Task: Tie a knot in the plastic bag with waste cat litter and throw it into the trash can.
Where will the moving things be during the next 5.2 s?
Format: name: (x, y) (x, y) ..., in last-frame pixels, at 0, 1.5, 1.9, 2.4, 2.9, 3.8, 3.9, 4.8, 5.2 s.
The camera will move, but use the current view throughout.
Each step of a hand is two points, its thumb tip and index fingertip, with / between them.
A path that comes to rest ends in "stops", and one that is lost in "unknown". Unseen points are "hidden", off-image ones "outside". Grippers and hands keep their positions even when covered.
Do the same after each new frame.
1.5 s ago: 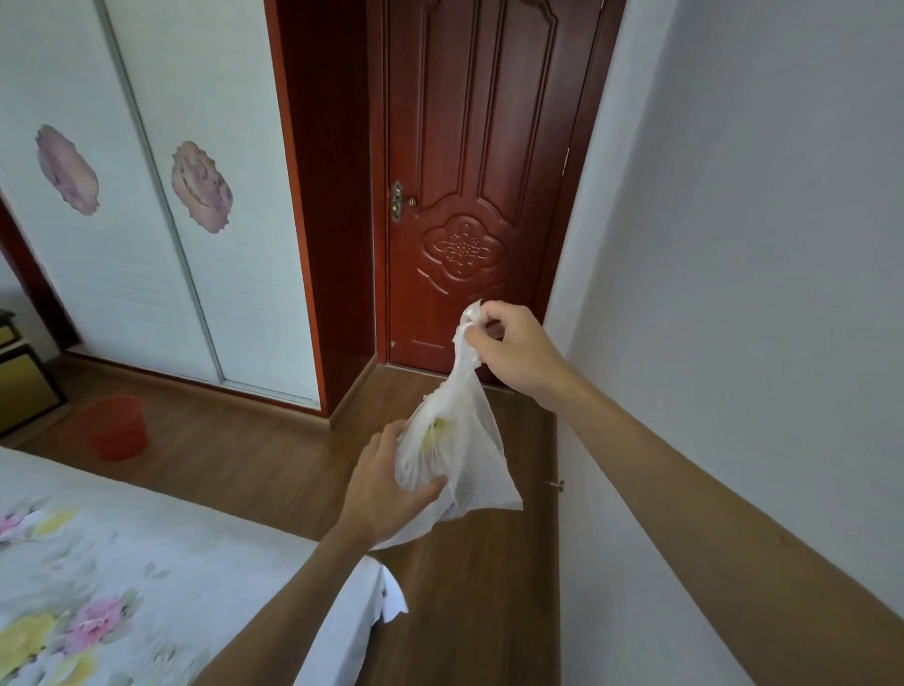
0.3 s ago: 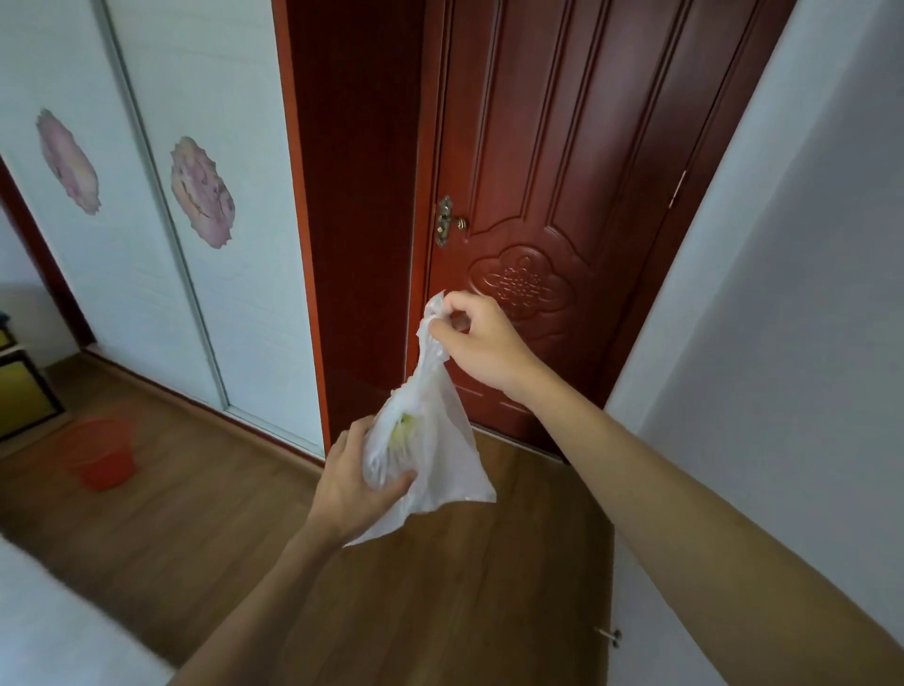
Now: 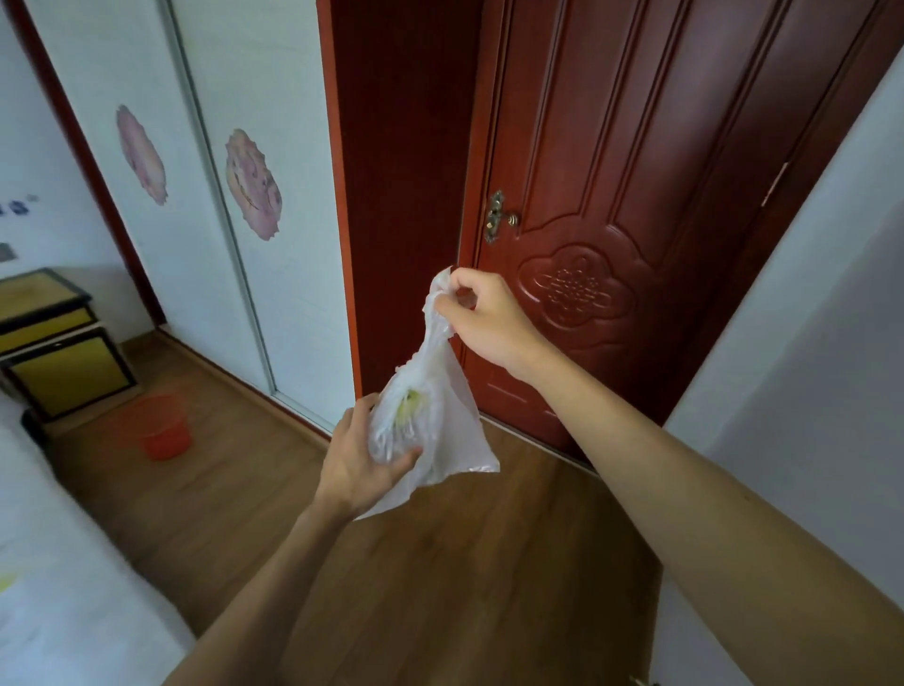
white plastic bag of waste litter: (427, 413) (205, 287) (186, 262) (156, 257) (99, 254) (90, 287) (92, 297) (134, 376) (147, 391)
left hand: (426, 445)/(385, 396) (217, 318)/(179, 308) (197, 293)/(163, 288) (165, 286)/(131, 280) (114, 282)/(84, 279) (105, 309)/(81, 312) (107, 316)/(82, 324) (142, 388)/(125, 393) (154, 396)/(138, 408)
right hand: (444, 298)/(453, 316) (178, 218)/(187, 229) (165, 208)/(172, 217) (135, 208)/(137, 215) (76, 211)/(80, 216) (69, 254)/(72, 253) (73, 264)/(72, 258) (122, 346)/(120, 346) (138, 366)/(138, 365)

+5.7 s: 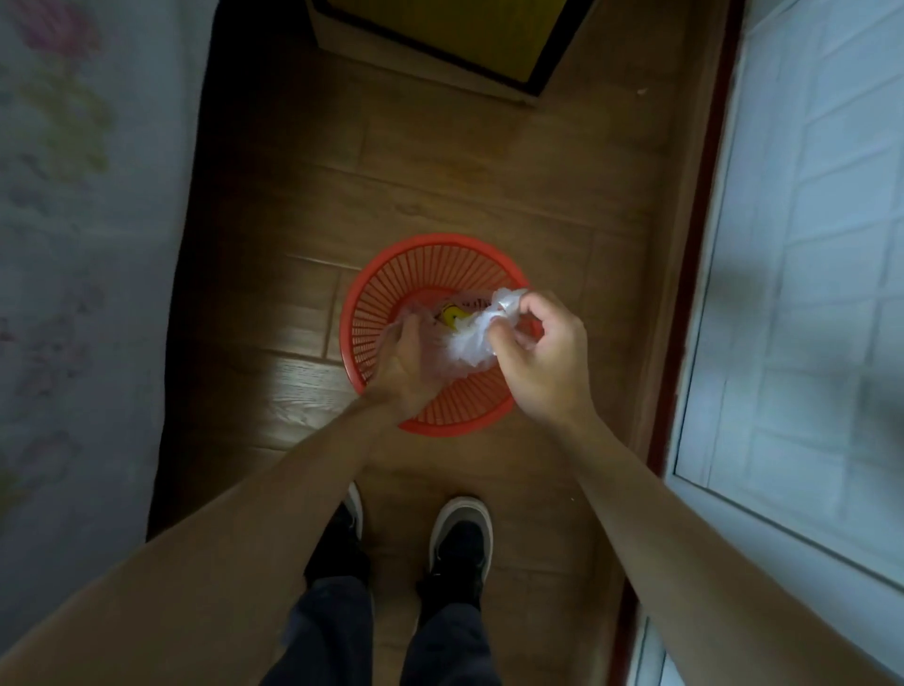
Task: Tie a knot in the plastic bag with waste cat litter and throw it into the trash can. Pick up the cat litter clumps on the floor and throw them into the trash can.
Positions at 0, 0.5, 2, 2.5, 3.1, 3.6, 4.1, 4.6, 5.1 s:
left hand: (479, 357)/(442, 318) (450, 385)/(434, 312) unknown
right hand: (499, 321)/(507, 328) (494, 339)/(521, 290) unknown

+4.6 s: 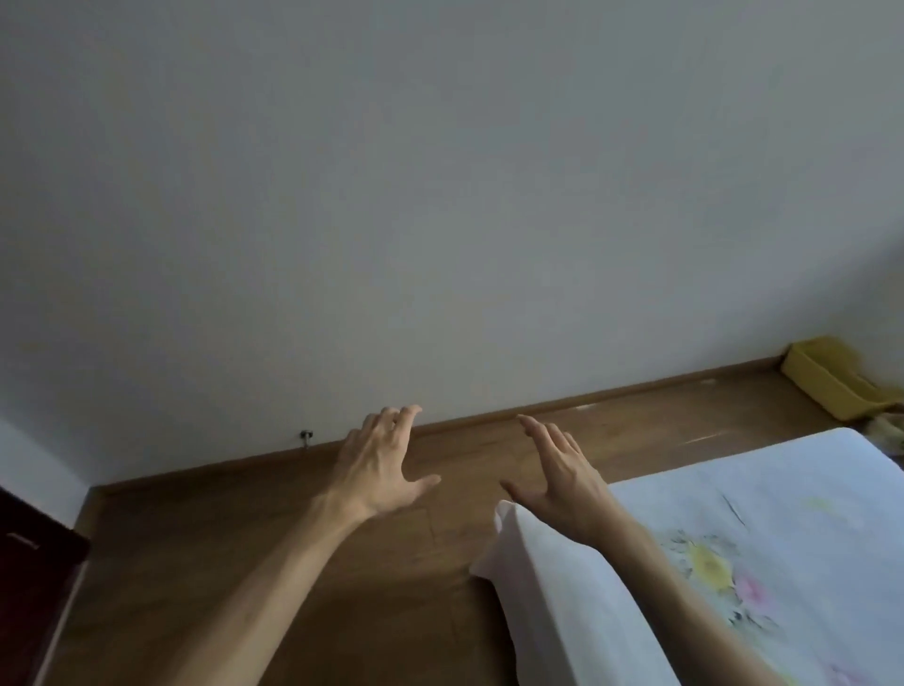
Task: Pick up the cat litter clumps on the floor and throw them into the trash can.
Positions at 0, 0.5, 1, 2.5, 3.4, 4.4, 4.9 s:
left hand: (444, 473)/(419, 404) (398, 385)/(370, 337) (392, 310)/(379, 276) (575, 254)/(584, 236) (672, 273)/(690, 258) (790, 266)/(802, 252) (827, 255)/(836, 243)
right hand: (501, 478)/(521, 411) (461, 380)/(473, 332) (448, 310)/(465, 275) (608, 265)/(638, 251) (712, 283)/(749, 278) (832, 280)/(869, 273) (863, 266)/(898, 261)

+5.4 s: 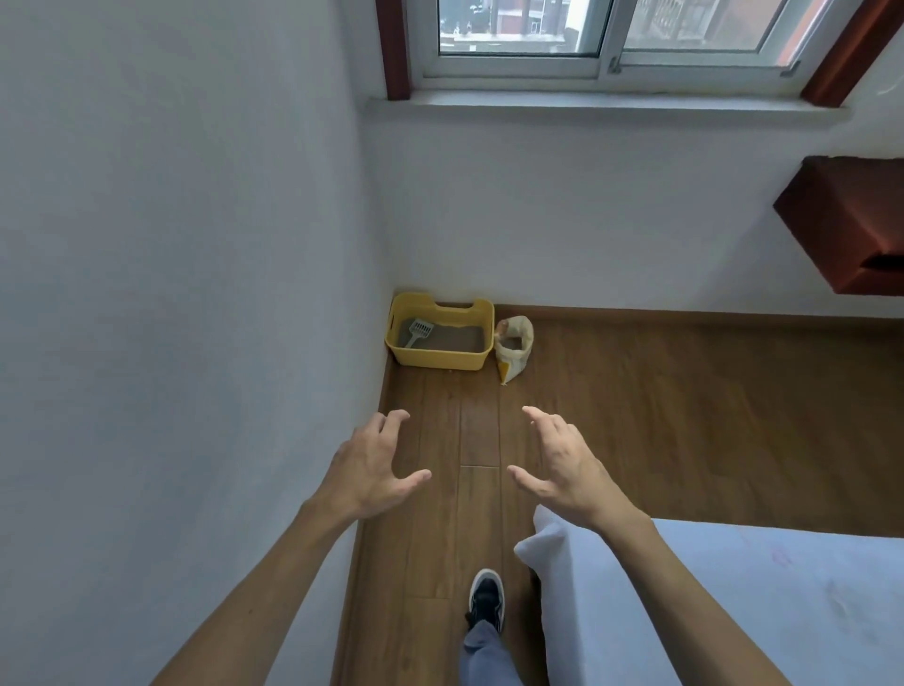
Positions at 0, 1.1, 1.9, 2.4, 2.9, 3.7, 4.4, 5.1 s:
left hand: (434, 468)/(408, 409) (423, 344)/(405, 315) (429, 365)/(418, 345) (440, 380)/(428, 360) (444, 399)/(438, 378) (445, 391)/(440, 374) (454, 396)/(454, 388) (448, 387)/(448, 386)
right hand: (509, 461)/(527, 399) (476, 342)/(486, 308) (460, 367)/(466, 346) (459, 379)/(460, 360) (459, 393)/(462, 378) (464, 392)/(468, 378) (456, 386)/(454, 379) (459, 383)/(459, 380)

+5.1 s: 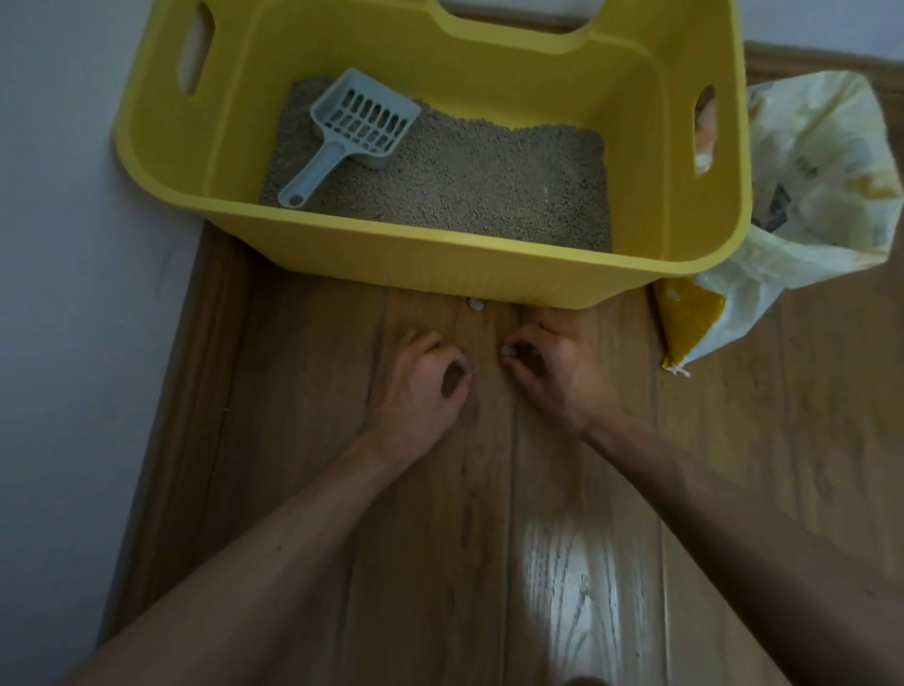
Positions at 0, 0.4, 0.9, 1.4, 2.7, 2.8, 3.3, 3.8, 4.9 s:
small grey litter clump: (470, 373) (473, 349) (489, 326) (493, 318) (495, 347) (497, 348) (459, 334) (468, 362) (547, 485)
small grey litter clump: (507, 351) (502, 350) (500, 350) (526, 364) (541, 349) (543, 351) (554, 345) (552, 352) (841, 557)
left hand: (467, 375)/(465, 370) (466, 353)/(466, 347) (481, 333)/(483, 325) (492, 326)/(490, 321) (482, 355)/(482, 344) (486, 353)/(489, 346) (452, 341)/(458, 324) (460, 371)/(468, 356) (515, 492)/(518, 450)
right hand: (509, 361)/(507, 347) (504, 359)/(502, 345) (504, 358)/(502, 346) (529, 374)/(528, 361) (539, 359)/(538, 346) (539, 360)/(540, 349) (551, 355)/(551, 343) (552, 360)/(551, 347) (681, 507)/(668, 472)

